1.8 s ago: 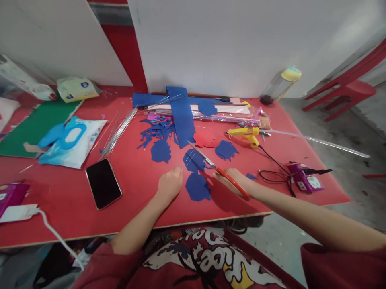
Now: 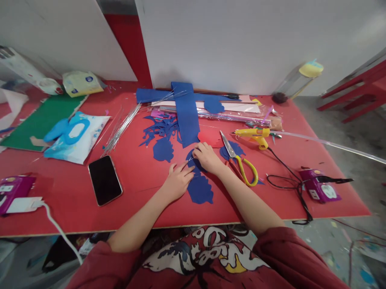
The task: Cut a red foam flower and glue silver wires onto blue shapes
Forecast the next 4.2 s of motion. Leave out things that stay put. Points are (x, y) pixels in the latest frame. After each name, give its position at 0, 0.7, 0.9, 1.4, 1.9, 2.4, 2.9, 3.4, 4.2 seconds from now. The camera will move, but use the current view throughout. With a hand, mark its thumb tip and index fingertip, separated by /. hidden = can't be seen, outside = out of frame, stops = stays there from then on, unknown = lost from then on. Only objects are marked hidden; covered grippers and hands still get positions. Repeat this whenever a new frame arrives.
red and yellow handled scissors: (236, 159) (236, 159) (236, 159) (236, 159) (236, 159) (236, 159) (235, 158) (244, 159) (226, 183)
long thin silver wire: (189, 161) (191, 161) (192, 160) (190, 161) (191, 160) (193, 159) (191, 158) (189, 158) (186, 145)
short silver wire piece: hidden (203, 150) (204, 159) (203, 159) (203, 158) (202, 158) (195, 156) (195, 156) hidden
left hand: (190, 177)/(194, 177) (191, 177)/(194, 177) (190, 177)/(194, 177) (191, 177)/(194, 178) (190, 177)/(194, 176) (187, 172)/(188, 171) (179, 169)/(181, 169) (177, 167)/(180, 165) (168, 160)/(175, 153)
right hand: (195, 155)/(194, 157) (210, 152)/(203, 153) (209, 161)/(203, 162) (200, 167)/(193, 162) (194, 174)/(193, 173) (204, 167)/(201, 169) (239, 174)/(237, 165) (239, 184)/(238, 175) (235, 192)/(220, 195)

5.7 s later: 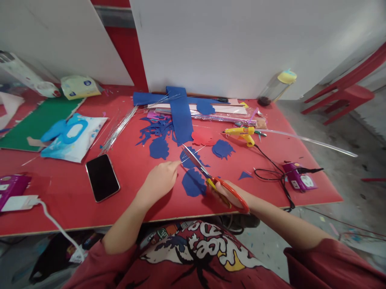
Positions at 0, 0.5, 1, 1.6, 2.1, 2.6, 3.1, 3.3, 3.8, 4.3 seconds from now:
red and yellow handled scissors: hidden hidden (211, 176) (210, 171) (215, 160) (219, 153) (222, 154) stops
long thin silver wire: (191, 155) (191, 155) (192, 155) (187, 155) (188, 158) (189, 156) (188, 156) (188, 157) (188, 157) (188, 165)
left hand: (174, 169)/(181, 164) (173, 167)/(180, 162) (175, 167)/(180, 164) (180, 164)/(182, 161) (184, 164)/(184, 164) (183, 165)/(182, 167) stops

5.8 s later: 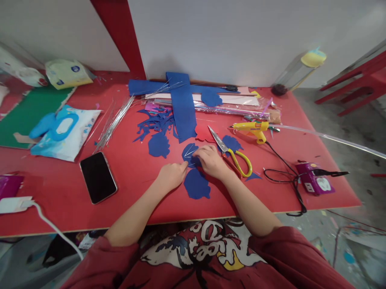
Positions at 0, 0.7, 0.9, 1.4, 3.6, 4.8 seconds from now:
red and yellow handled scissors: (228, 151) (228, 151) (228, 151) (228, 151) (219, 170) (215, 167)
long thin silver wire: (191, 163) (188, 157) (187, 155) (185, 151) (184, 140) (188, 149)
left hand: (186, 168)/(184, 168) (186, 168)/(184, 167) (186, 168)/(184, 168) (177, 160)/(180, 155) (178, 154)/(178, 153) (181, 157)/(183, 159)
right hand: (201, 156)/(193, 158) (200, 161)/(190, 160) (195, 164)/(191, 163) (201, 151)/(200, 154) (221, 172)/(221, 185) (209, 170)/(222, 178)

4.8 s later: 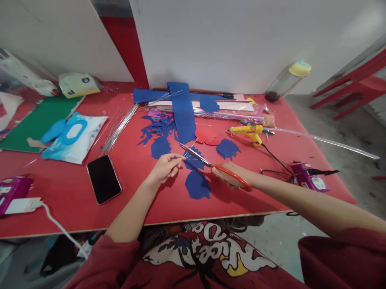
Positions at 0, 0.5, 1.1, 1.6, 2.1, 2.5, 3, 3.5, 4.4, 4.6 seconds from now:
red and yellow handled scissors: (214, 167) (209, 163) (206, 161) (206, 158) (217, 142) (219, 144) stops
long thin silver wire: (189, 151) (185, 151) (182, 151) (182, 150) (180, 149) (180, 149) (175, 148) (175, 149) hidden hidden
left hand: (183, 159)/(185, 160) (183, 154)/(183, 164) (182, 154)/(179, 165) (181, 156)/(178, 164) (179, 158)/(182, 167) (181, 158)/(184, 168) (176, 154)/(181, 161) (176, 153)/(181, 159) (188, 167)/(187, 175) (190, 170)/(190, 176)
right hand: (209, 170)/(221, 178) (202, 169)/(218, 174) (199, 166)/(205, 174) (201, 160)/(213, 167) (217, 148)/(227, 148) (220, 146)/(226, 144) (180, 145)/(178, 146) (178, 145)/(176, 147) (200, 154)/(195, 153) (196, 158)/(193, 159)

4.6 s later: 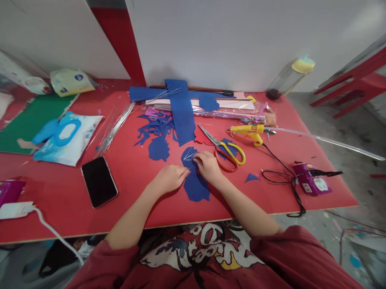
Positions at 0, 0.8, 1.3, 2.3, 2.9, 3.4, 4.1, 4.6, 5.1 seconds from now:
red and yellow handled scissors: (220, 145) (220, 145) (220, 145) (219, 144) (230, 143) (216, 177) (209, 176) (207, 176) (205, 175)
long thin silver wire: hidden hidden hidden (180, 155) (181, 147) (181, 144) (181, 148) stops
left hand: (188, 172)/(189, 178) (187, 172)/(186, 174) (186, 171)/(184, 175) (176, 160)/(181, 162) (177, 157)/(180, 159) (174, 153)/(177, 158) (177, 154)/(177, 163) (180, 156)/(179, 165) (180, 157)/(179, 164)
right hand: (195, 159)/(192, 160) (191, 162)/(192, 164) (191, 168)/(189, 168) (226, 157)/(228, 149) (226, 152)/(225, 156) (220, 183)/(217, 190) (214, 184)/(210, 190) unknown

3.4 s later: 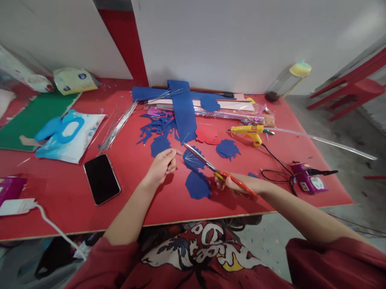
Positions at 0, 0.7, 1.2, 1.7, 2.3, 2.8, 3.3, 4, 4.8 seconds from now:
red and yellow handled scissors: (218, 173) (211, 172) (210, 172) (208, 171) (209, 172) (210, 163) (215, 150) (219, 144) (220, 145)
long thin silver wire: (183, 142) (184, 146) (185, 147) (185, 147) (186, 149) (183, 152) (183, 150) (178, 144) (165, 140)
left hand: (177, 151)/(179, 155) (180, 152)/(179, 161) (182, 154)/(181, 162) (183, 155)/(182, 162) (184, 155)/(182, 163) (181, 155)/(182, 162) (183, 155)/(179, 165) (174, 150)/(173, 151) (174, 146)/(170, 151)

